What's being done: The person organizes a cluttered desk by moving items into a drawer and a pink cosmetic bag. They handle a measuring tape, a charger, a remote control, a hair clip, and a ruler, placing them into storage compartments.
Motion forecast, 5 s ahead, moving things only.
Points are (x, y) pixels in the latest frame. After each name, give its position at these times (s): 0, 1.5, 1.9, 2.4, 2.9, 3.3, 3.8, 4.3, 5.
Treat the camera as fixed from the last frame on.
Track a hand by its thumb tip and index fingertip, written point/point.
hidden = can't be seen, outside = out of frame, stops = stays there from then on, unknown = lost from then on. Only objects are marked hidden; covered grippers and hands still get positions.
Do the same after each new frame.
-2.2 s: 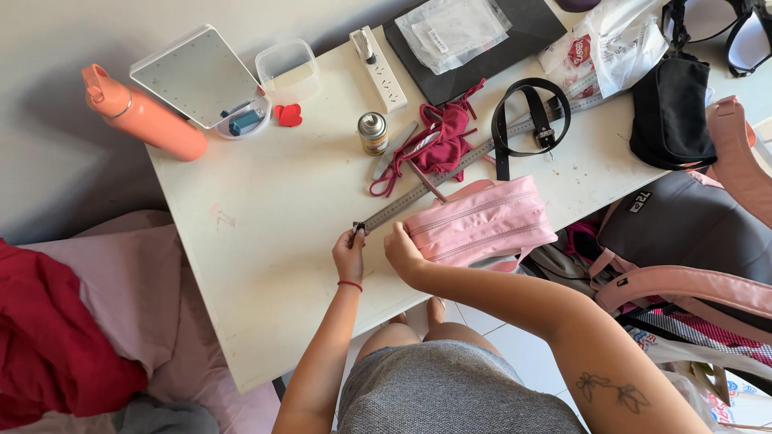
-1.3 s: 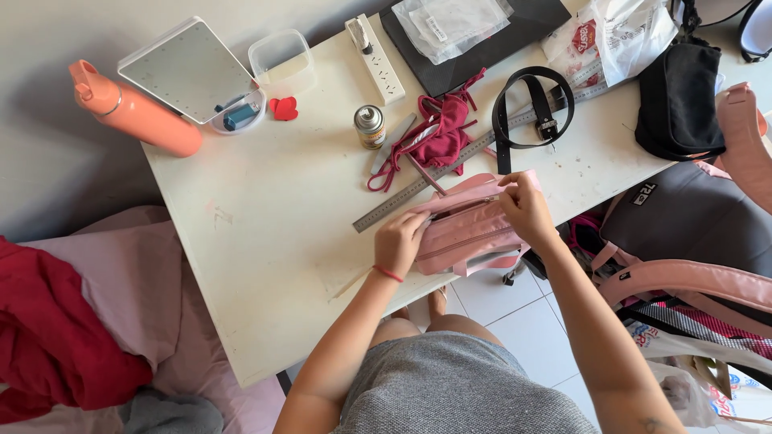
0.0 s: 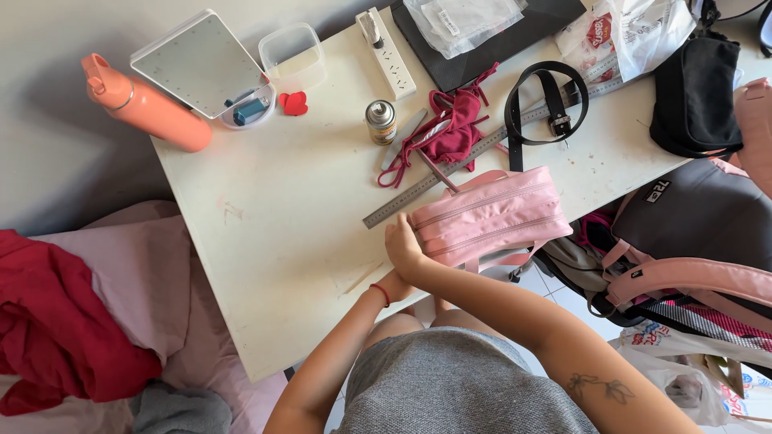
pink cosmetic bag: (490, 219) (506, 237) (501, 237) (492, 233) (485, 227) (484, 227) (485, 229) (483, 228) (499, 221)
pink-edged nail file: (438, 172) (438, 172) (438, 172) (440, 170) (383, 210) (386, 194) (390, 173) (394, 150) (391, 261)
grey nail file: (405, 137) (405, 137) (405, 137) (405, 137) (405, 137) (406, 136) (413, 136) (409, 130) (377, 258)
left hand: (425, 268)/(421, 263) (540, 222)/(520, 213) (468, 181)/(455, 183) (460, 163)/(454, 171) (406, 183)/(404, 194) (399, 154)/(387, 148) (406, 151)/(396, 142) (402, 152)/(394, 153) (409, 269)/(408, 265)
right hand: (399, 249)/(404, 247) (568, 240)/(582, 218) (573, 222)/(582, 205) (563, 206)/(576, 195) (523, 171)/(528, 149) (512, 165)/(517, 146) (514, 165)/(520, 146) (508, 157)/(516, 138) (405, 254)/(393, 257)

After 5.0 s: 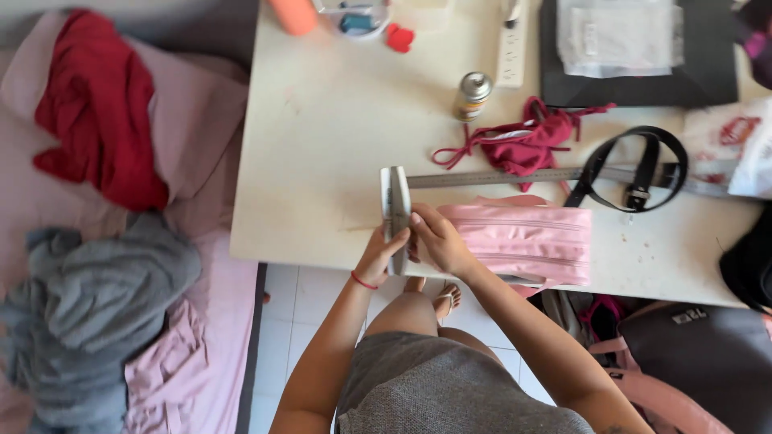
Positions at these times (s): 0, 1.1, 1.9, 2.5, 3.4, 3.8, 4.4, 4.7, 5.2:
pink-edged nail file: (399, 217) (268, 197) (277, 169) (276, 162) (428, 133) (508, 122) (623, 33) (623, 35) (635, 34)
grey nail file: (388, 211) (288, 203) (299, 172) (297, 165) (436, 139) (520, 109) (626, 33) (625, 33) (637, 36)
thin wooden stick: (359, 228) hidden (330, 182) (328, 176) hidden hidden hidden hidden hidden
left hand: (410, 226)/(412, 224) (287, 201)/(285, 198) (308, 170)/(300, 164) (298, 160)/(297, 155) (424, 165)/(419, 132) (513, 146)/(508, 92) (444, 165)/(419, 136) (429, 172)/(401, 144) (449, 148)/(452, 137)
right hand: (415, 212)/(402, 210) (345, 204)/(347, 205) (338, 215)/(339, 214) (379, 170)/(386, 157) (412, 143)/(418, 152) (515, 108)/(509, 112) (641, 20)/(632, 30) (635, 24)/(649, 13) (623, 124)/(621, 114)

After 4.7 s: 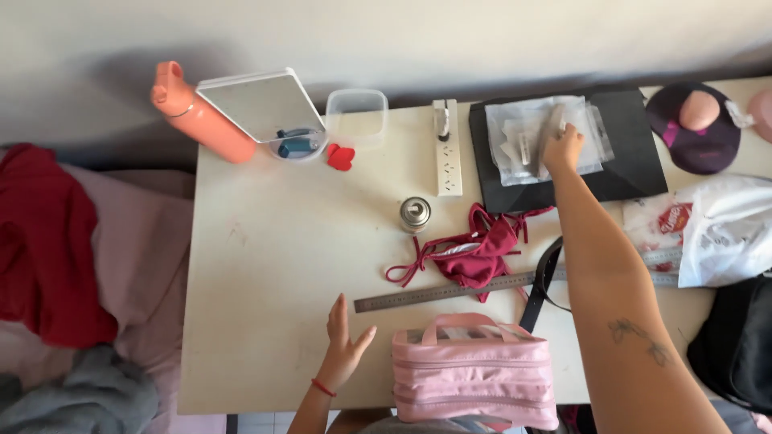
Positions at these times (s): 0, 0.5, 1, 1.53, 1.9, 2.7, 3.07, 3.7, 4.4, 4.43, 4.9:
small plastic bag with red logo: (659, 224) (659, 224) (659, 224) (667, 208) (723, 229) (622, 332) (602, 334) (596, 327) (583, 334) (582, 334) (582, 318)
left hand: (372, 330)/(341, 296) (382, 327)/(386, 307) (494, 337)/(497, 329) (557, 320)/(553, 311) (581, 312)/(576, 300) (691, 396)/(676, 376) (656, 389)/(642, 385) (633, 369)/(627, 373) (638, 373)/(617, 371) (635, 373)/(616, 372) outside/(641, 419)
right hand: (555, 139)/(566, 125) (560, 253)/(556, 241) (676, 286)/(678, 273) (682, 232)/(684, 233) (767, 265)/(771, 254) (698, 383)/(695, 370) (688, 392)/(693, 377) (648, 420)/(657, 404) (668, 430)/outside (666, 431)/outside (658, 411)/(653, 395)

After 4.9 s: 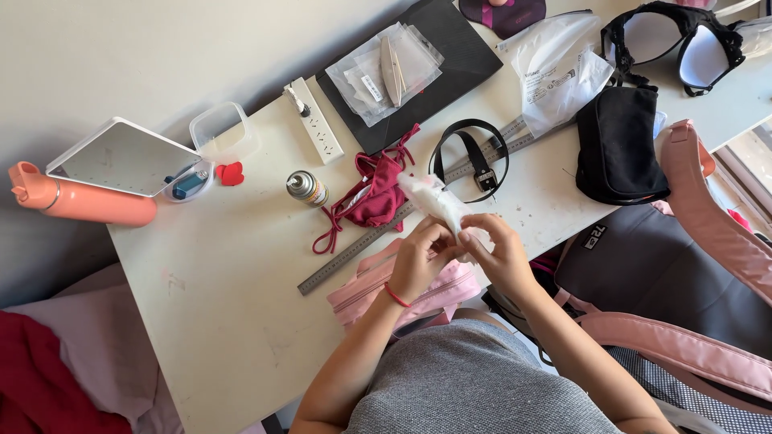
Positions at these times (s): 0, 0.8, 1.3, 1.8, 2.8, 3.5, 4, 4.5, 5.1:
small plastic bag with red logo: (434, 201) (450, 201) (438, 202) (428, 203) (449, 212) (445, 211) stops
left hand: (468, 248)/(451, 245) (443, 222)/(437, 215) (460, 230)/(450, 228) (447, 226)/(443, 223) (433, 217)/(443, 210) (430, 229)/(425, 240) (436, 231)/(435, 235) (436, 228)/(430, 232) (436, 225)/(436, 229)
right hand: (460, 233)/(461, 224) (455, 227)/(452, 220) (454, 221)/(459, 219) (447, 229)/(451, 227) (458, 258)/(464, 253) (440, 248)/(447, 222) (443, 239)/(446, 235) (448, 236)/(449, 233) (455, 229)/(457, 226)

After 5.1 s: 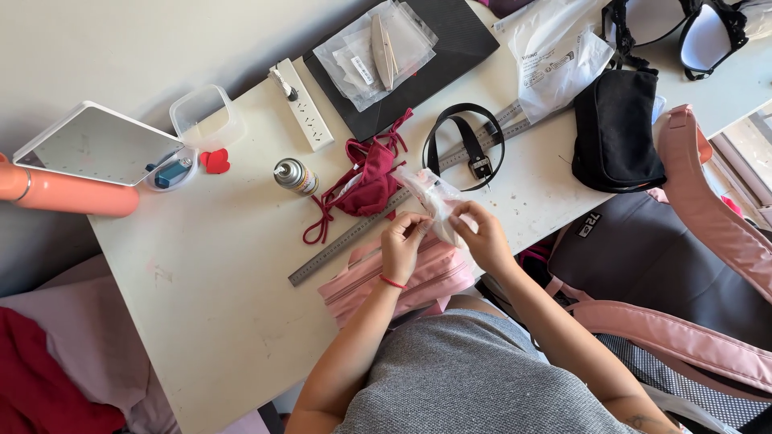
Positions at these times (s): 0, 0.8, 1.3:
small plastic bag with red logo: (434, 200) (438, 212) (482, 221)
left hand: (430, 215)/(429, 219) (419, 201)/(419, 187) (443, 207)/(444, 188)
right hand: (449, 218)/(451, 216) (455, 238)/(458, 237) (527, 192)/(520, 195)

